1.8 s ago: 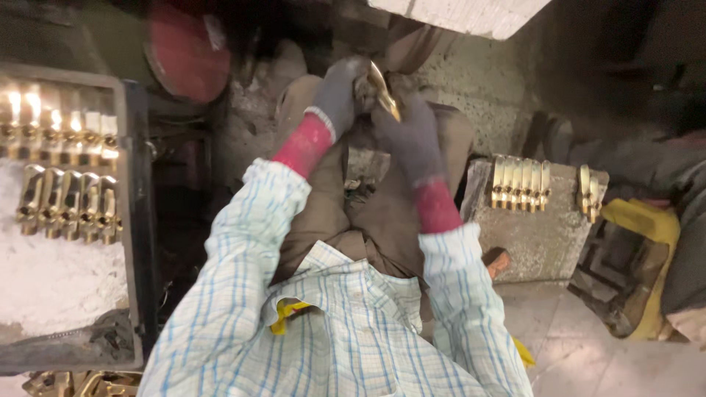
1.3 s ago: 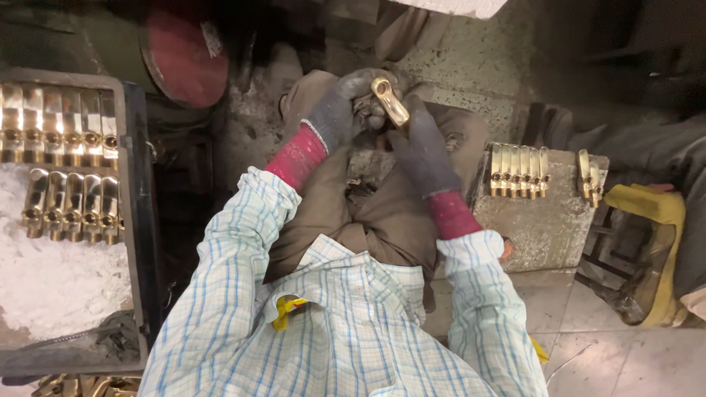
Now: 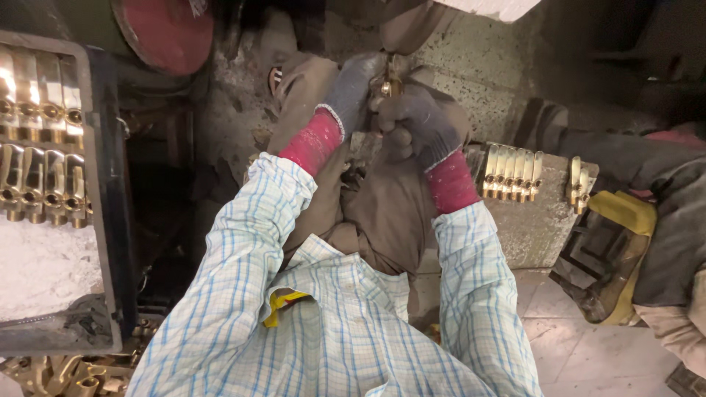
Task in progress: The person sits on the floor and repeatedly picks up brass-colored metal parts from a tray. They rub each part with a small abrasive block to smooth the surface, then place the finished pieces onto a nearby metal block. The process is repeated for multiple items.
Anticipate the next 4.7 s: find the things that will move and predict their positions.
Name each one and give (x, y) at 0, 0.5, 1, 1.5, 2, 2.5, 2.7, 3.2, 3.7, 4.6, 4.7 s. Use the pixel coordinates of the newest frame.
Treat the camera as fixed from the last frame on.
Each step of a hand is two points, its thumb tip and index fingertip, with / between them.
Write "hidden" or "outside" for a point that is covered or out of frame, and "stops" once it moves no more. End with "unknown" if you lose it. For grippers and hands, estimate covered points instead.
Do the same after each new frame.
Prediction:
brass tap body (first): (390, 79) (382, 74) (392, 145) (396, 166) (384, 138) (389, 87) (388, 85) (390, 85) (388, 90) (402, 129) (396, 111)
left hand: (376, 58)/(389, 64) (366, 62)/(376, 74) (374, 128)/(388, 124) (382, 152)/(394, 138) (363, 102)/(377, 106) (374, 66)/(387, 66) (369, 64)/(384, 64) (370, 66)/(377, 71) (368, 69)/(381, 69) (352, 107)/(369, 101) (357, 89)/(372, 84)
right hand: (388, 120)/(388, 125) (400, 93)/(376, 93) (376, 195)/(371, 181) (368, 229)/(368, 221) (365, 187)/(369, 181) (378, 119)/(372, 129) (377, 116)/(369, 114) (379, 116)/(373, 123) (375, 130)/(375, 128) (423, 146)/(424, 128) (420, 118)/(419, 110)

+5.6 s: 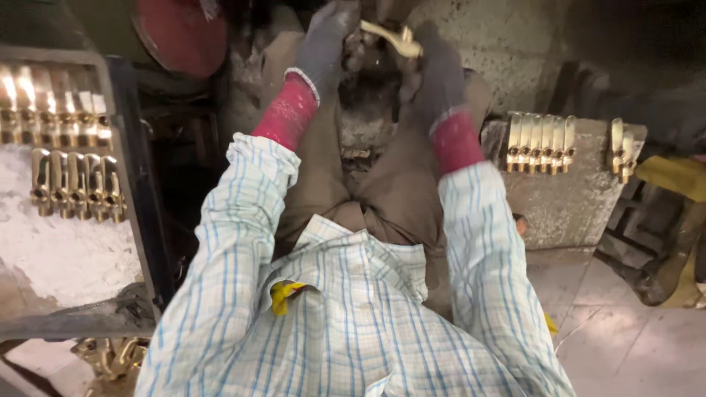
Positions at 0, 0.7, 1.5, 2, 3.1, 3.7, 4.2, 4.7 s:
brass tap body (first): (393, 39) (381, 115) (306, 97) (50, 143) hidden outside outside hidden
left hand: (349, 6)/(358, 11) (380, 58)/(395, 58) (338, 123)/(336, 108) (76, 133)/(78, 134) unknown
right hand: (416, 43)/(413, 43) (355, 174)/(353, 163) (319, 158)/(314, 108) (283, 158)/(283, 136) (282, 142)/(280, 133) (344, 104)/(339, 73) (418, 82)/(427, 50) (451, 99)/(462, 72)

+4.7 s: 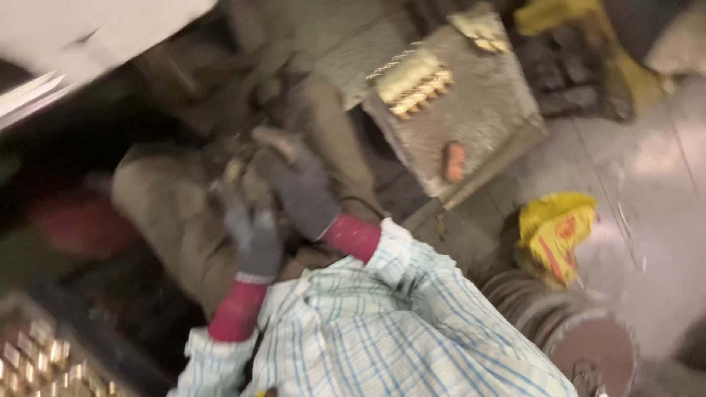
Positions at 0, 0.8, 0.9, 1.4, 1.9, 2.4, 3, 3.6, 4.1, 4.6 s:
orange abrasive block: (455, 161) (455, 161) (455, 161) (455, 161) (455, 161) (455, 161) (455, 161) (455, 161) (444, 180) (433, 170)
left hand: (266, 186)/(248, 162) (255, 213)/(239, 192) (257, 209)/(240, 180) (254, 210)/(246, 189) (180, 181)/(201, 174) (201, 177)/(214, 174) (173, 171)/(196, 166) (178, 170)/(196, 165) (168, 176)/(191, 170) (172, 177)/(193, 171)
right hand: (263, 159)/(258, 134) (248, 170)/(253, 139) (242, 177)/(240, 155) (240, 191)/(239, 176) (232, 204)/(220, 187) (223, 205)/(216, 198) (212, 197)/(207, 197) (321, 135)/(313, 125) (434, 170)/(457, 171) (428, 162)/(435, 161)

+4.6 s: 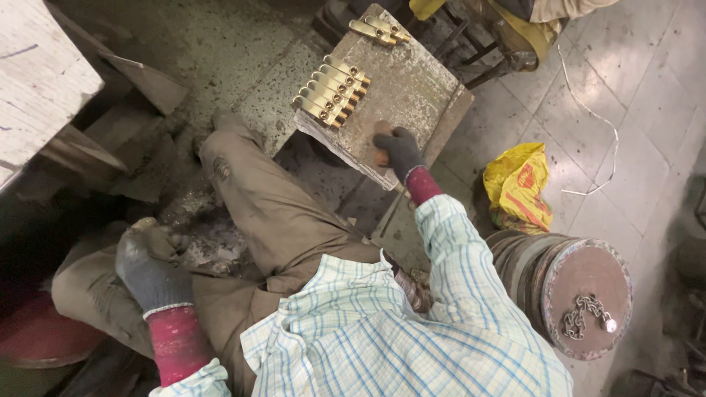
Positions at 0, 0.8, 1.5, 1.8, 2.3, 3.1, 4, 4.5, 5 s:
brass tap body (second): (372, 32) (372, 32) (372, 32) (372, 32) (372, 32) (372, 32) (372, 9) (327, 32) (131, 182)
orange abrasive block: (382, 143) (166, 173) (121, 187) (191, 130) (391, 120) (386, 124) stops
left hand: (128, 235)/(149, 222) (152, 218)/(141, 205) (132, 222)/(141, 209) (128, 219)/(140, 204) (148, 215)/(160, 210) (142, 213)/(163, 209) (172, 197)/(169, 189) (152, 197)/(151, 189) (98, 195)/(116, 178)
right hand: (375, 138)/(383, 135) (180, 171)/(171, 153) (130, 169)/(123, 165) (212, 133)/(204, 107) (376, 124)/(395, 116) (381, 34)/(391, 5) (387, 35)/(394, 23) (361, 43)/(358, 41) (181, 154)/(177, 162)

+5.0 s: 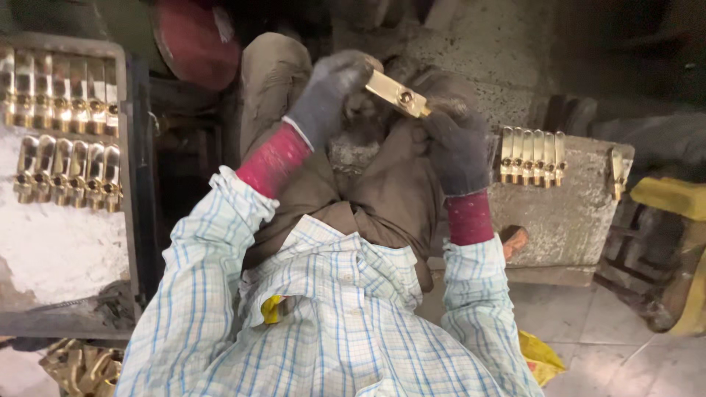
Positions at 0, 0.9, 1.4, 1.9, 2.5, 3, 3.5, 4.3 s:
brass tap body (second): (397, 95) (376, 47) (373, 50) (367, 65) (382, 124) (395, 125) (398, 87) (388, 57)
left hand: (364, 72)/(378, 74) (353, 13)/(364, 25) (335, 18)/(345, 32) (334, 35)/(335, 45) (363, 146)/(358, 119) (301, 141)/(291, 108) (367, 79)/(379, 84) (377, 50)/(381, 54)
right hand: (433, 115)/(422, 115) (385, 56)/(383, 50) (409, 55)/(398, 55) (396, 71)/(388, 73) (362, 134)/(355, 128) (399, 158)/(394, 163) (421, 79)/(417, 85) (411, 25)/(408, 27)

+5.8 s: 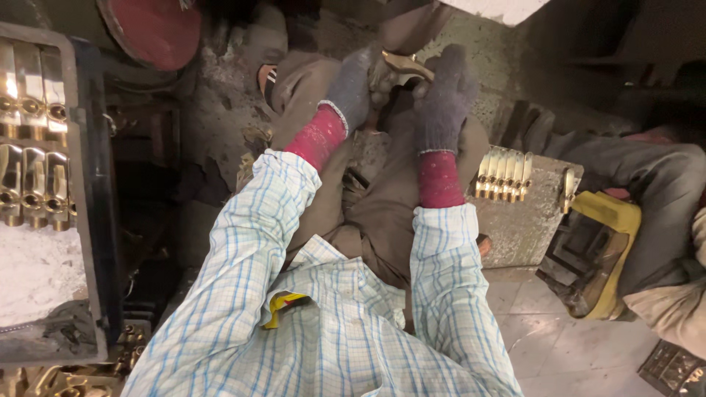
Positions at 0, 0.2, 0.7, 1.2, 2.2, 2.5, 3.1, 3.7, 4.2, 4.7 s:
brass tap body (second): (407, 66) (402, 65) (405, 85) (397, 183) (414, 86) (416, 77) (409, 80) (404, 67) (385, 152) (393, 124)
left hand: (370, 45)/(384, 63) (370, 44)/(388, 58) (370, 63)/(390, 78) (391, 128)/(404, 135) (380, 55)/(380, 74) (381, 52)/(395, 69) (378, 46)/(381, 64) (372, 43)/(378, 56) (366, 107)/(383, 101) (360, 78)/(377, 90)
right hand: (431, 74)/(451, 50) (421, 78)/(439, 50) (421, 98)/(427, 81) (366, 231)/(384, 214) (427, 110)/(419, 103) (423, 87)/(419, 74) (408, 95)/(406, 84) (408, 71)/(407, 74) (384, 190)/(395, 175) (395, 159)/(401, 146)

